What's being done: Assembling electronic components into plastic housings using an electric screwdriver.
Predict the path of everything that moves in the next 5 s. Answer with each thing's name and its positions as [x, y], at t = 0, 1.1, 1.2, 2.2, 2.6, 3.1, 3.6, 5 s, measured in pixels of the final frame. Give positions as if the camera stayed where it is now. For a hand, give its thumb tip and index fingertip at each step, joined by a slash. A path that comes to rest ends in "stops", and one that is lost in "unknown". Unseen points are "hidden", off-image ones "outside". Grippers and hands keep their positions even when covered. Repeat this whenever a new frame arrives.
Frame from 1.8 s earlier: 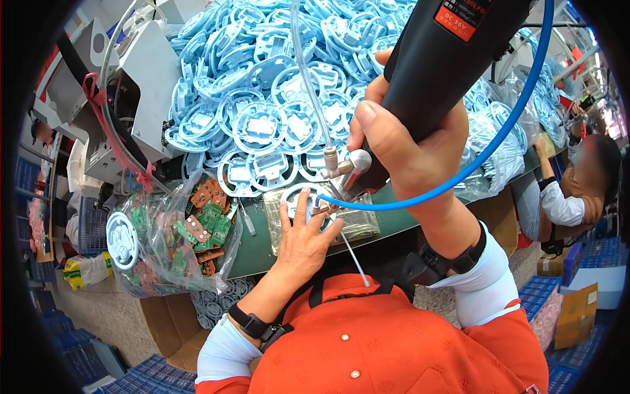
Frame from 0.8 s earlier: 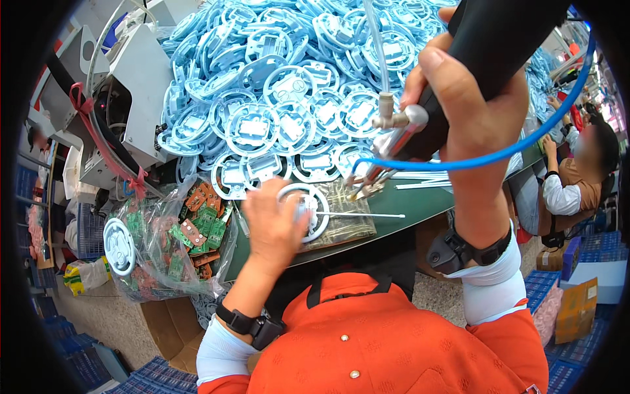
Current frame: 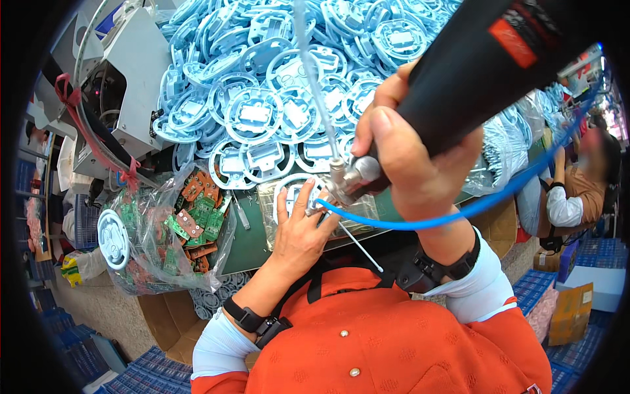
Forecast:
black electric screwdriver: [468, 84] [456, 51] [443, 53] [553, 52] [446, 19] outside stops
blue wheel assembly with antenna: [300, 200] [306, 209] [306, 208] [305, 199] [306, 198] [292, 208] [244, 307] hidden
left hand: [329, 227]/[337, 216] [306, 247]/[294, 197] [307, 244]/[294, 196] [319, 229]/[292, 184] [305, 228]/[270, 176] [294, 232]/[280, 195] [239, 320]/[232, 296] [270, 231]/[263, 218]
right hand: [375, 113]/[394, 69] [393, 104]/[403, 32] [384, 118]/[394, 34] [389, 101]/[396, 20] [373, 60]/[396, 21] [463, 126]/[483, 95] [323, 202]/[323, 188] [290, 146]/[294, 152]

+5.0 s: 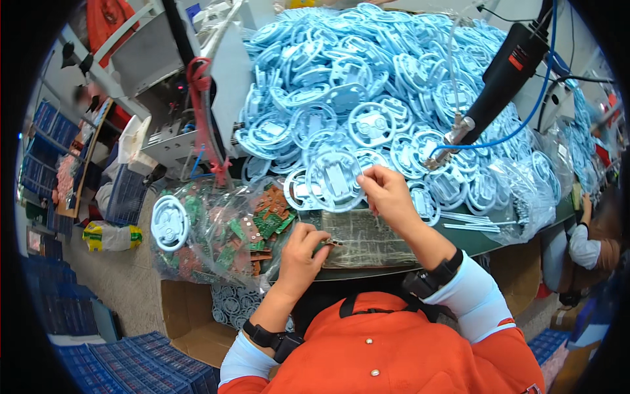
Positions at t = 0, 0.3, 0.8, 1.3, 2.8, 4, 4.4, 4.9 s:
black electric screwdriver: [502, 84] [502, 84] [502, 84] [502, 84] [502, 84] [502, 84] [502, 84] [510, 96]
blue wheel-shaped housing base: [336, 179] [381, 228] [387, 231] [368, 240] stops
small brown circuit board: [331, 241] [341, 246] [340, 247] [361, 243] stops
thin pale blue antenna rod: hidden hidden hidden hidden [453, 227] [403, 244] [403, 244] [423, 244]
left hand: [327, 247]/[324, 234] [333, 255]/[338, 244] [337, 251]/[339, 242] [356, 247]/[362, 240] [365, 276]/[363, 239] [372, 274]/[366, 239] stops
right hand: [361, 177]/[362, 183] [402, 228]/[401, 225] [390, 259]/[388, 243] [389, 249]/[383, 236] [470, 228]/[472, 225] [420, 249]/[421, 244] [418, 247]/[419, 242] [490, 131]/[490, 101]

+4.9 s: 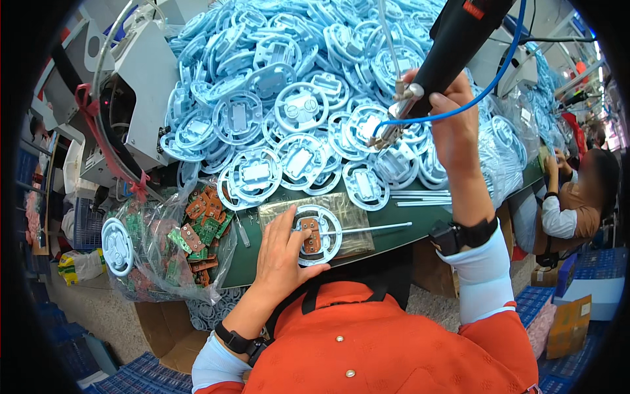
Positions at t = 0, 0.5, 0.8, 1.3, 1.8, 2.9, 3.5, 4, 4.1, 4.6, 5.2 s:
black electric screwdriver: [453, 47] [437, 49] [394, 87] [391, 100] [375, 62] [415, 125] [462, 179] [452, 107] [440, 108] [436, 101] [455, 117]
blue wheel-shaped housing base: [314, 234] [316, 234] [317, 234] [316, 235] [319, 237] [315, 221] [317, 219] [315, 220] [315, 220] hidden hidden
small brown circuit board: [310, 235] [312, 235] [313, 235] [314, 236] [316, 237] [314, 218] [316, 218] [314, 218] [315, 218] hidden hidden
left hand: [322, 268]/[309, 234] [325, 266]/[310, 234] [325, 267]/[310, 232] [325, 266]/[309, 232] [319, 269]/[312, 234] [322, 255]/[312, 221] stops
right hand: [434, 98]/[434, 64] [377, 99]/[380, 25] [328, 157]/[338, 68] [315, 178]/[320, 105] [317, 129]/[330, 52] [322, 176]/[337, 82] [343, 203]/[368, 122] [341, 174]/[357, 81] [339, 174]/[354, 90] [339, 169]/[351, 88] [342, 178]/[359, 97]

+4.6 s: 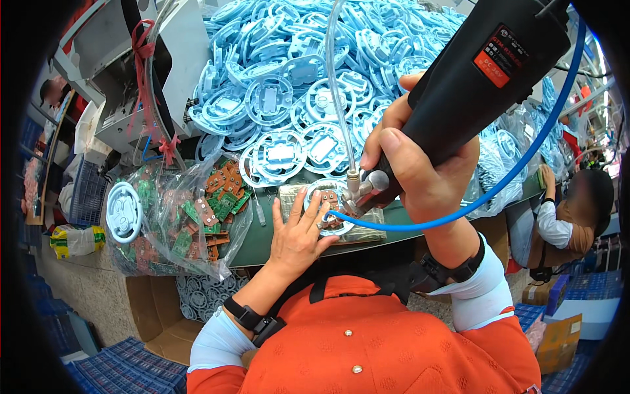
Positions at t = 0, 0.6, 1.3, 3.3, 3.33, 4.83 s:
black electric screwdriver: [465, 91] [477, 104] [432, 78] [476, 56] stops
blue wheel-shaped housing base: hidden hidden [330, 207] [322, 231] stops
blue wheel-shaped front cover: [330, 100] [330, 100] [330, 100] [328, 214] [327, 214] [325, 224]
right hand: [387, 135]/[402, 73] [390, 142]/[409, 80] [382, 119]/[402, 67] [336, 249]/[325, 188] [335, 248]/[323, 188] [404, 184]/[412, 173]

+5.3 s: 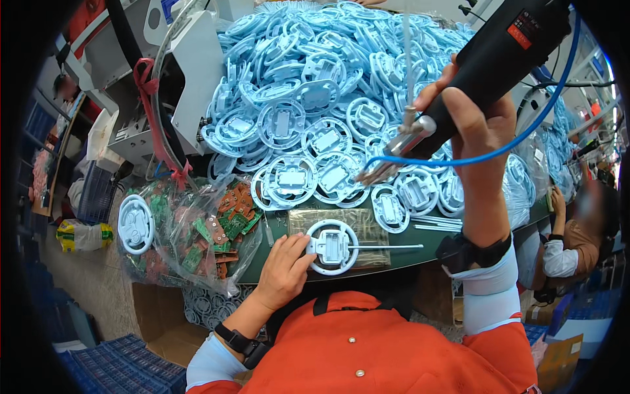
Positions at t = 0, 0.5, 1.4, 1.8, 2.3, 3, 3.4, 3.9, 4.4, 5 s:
black electric screwdriver: [487, 71] [433, 90] [421, 110] [401, 95] [481, 101] [452, 119] [451, 101] [433, 111] [470, 130] [516, 116]
blue wheel-shaped housing base: [331, 246] [335, 246] [335, 242] [335, 241] [336, 239] [329, 231] [335, 236] stops
thin pale blue antenna rod: [388, 247] [377, 243] [355, 250] [371, 253] [392, 256] [401, 238] [421, 236] [407, 236] [405, 237] [429, 225]
blue wheel-shaped front cover: [331, 248] [334, 248] [335, 244] [335, 243] [336, 241] [329, 233] [335, 237] stops
left hand: [307, 267]/[311, 253] [325, 273]/[322, 239] [331, 266]/[300, 218] [332, 265]/[305, 223] [331, 265]/[309, 223] [347, 256]/[341, 226] [348, 256]/[346, 217] [347, 258]/[344, 224] [347, 256]/[344, 222] [308, 218]/[307, 203]
right hand: [446, 94]/[446, 57] [363, 128]/[377, 79] [330, 160]/[348, 99] [317, 150]/[332, 100] [404, 127]/[417, 72] [394, 141]/[415, 106] [426, 119]/[431, 74] [384, 137]/[414, 111] [411, 151]/[432, 117] [468, 107]/[481, 88]

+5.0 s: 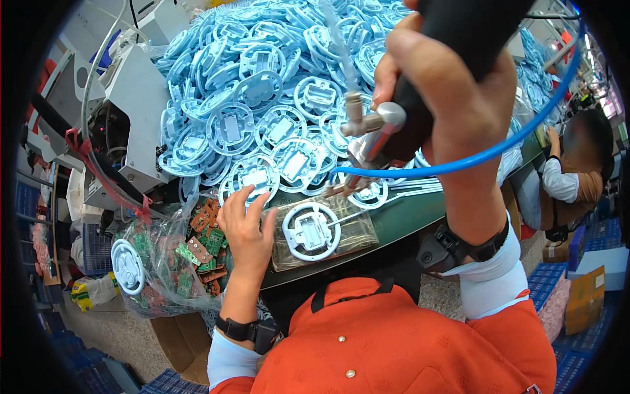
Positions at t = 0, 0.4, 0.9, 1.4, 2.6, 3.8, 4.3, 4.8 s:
black electric screwdriver: [458, 39] [369, 56] [374, 70] [414, 68] [362, 145] [408, 83] [391, 91] [358, 35]
blue wheel-shaped housing base: [311, 231] [312, 230] [314, 229] [305, 222] [295, 236] [295, 230] [295, 234] [295, 238]
thin pale blue antenna rod: [368, 209] [352, 209] [351, 206] hidden hidden [367, 264] [375, 261] [386, 248]
blue wheel-shaped front cover: [311, 233] [312, 232] [314, 231] [305, 224] hidden [295, 232] [296, 236] [295, 240]
left hand: [279, 217]/[271, 202] [329, 259]/[313, 213] [328, 258]/[315, 214] [324, 244]/[302, 204] [326, 247]/[299, 217] [327, 251]/[328, 228] [327, 252]/[329, 230] [306, 258]/[286, 223]
right hand: [375, 46]/[391, 18] [323, 79]/[341, 51] [312, 103]/[327, 73] [331, 116]/[343, 50] [284, 215]/[279, 135] [337, 131]/[345, 74] [324, 151]/[339, 108] [310, 82]/[340, 46]

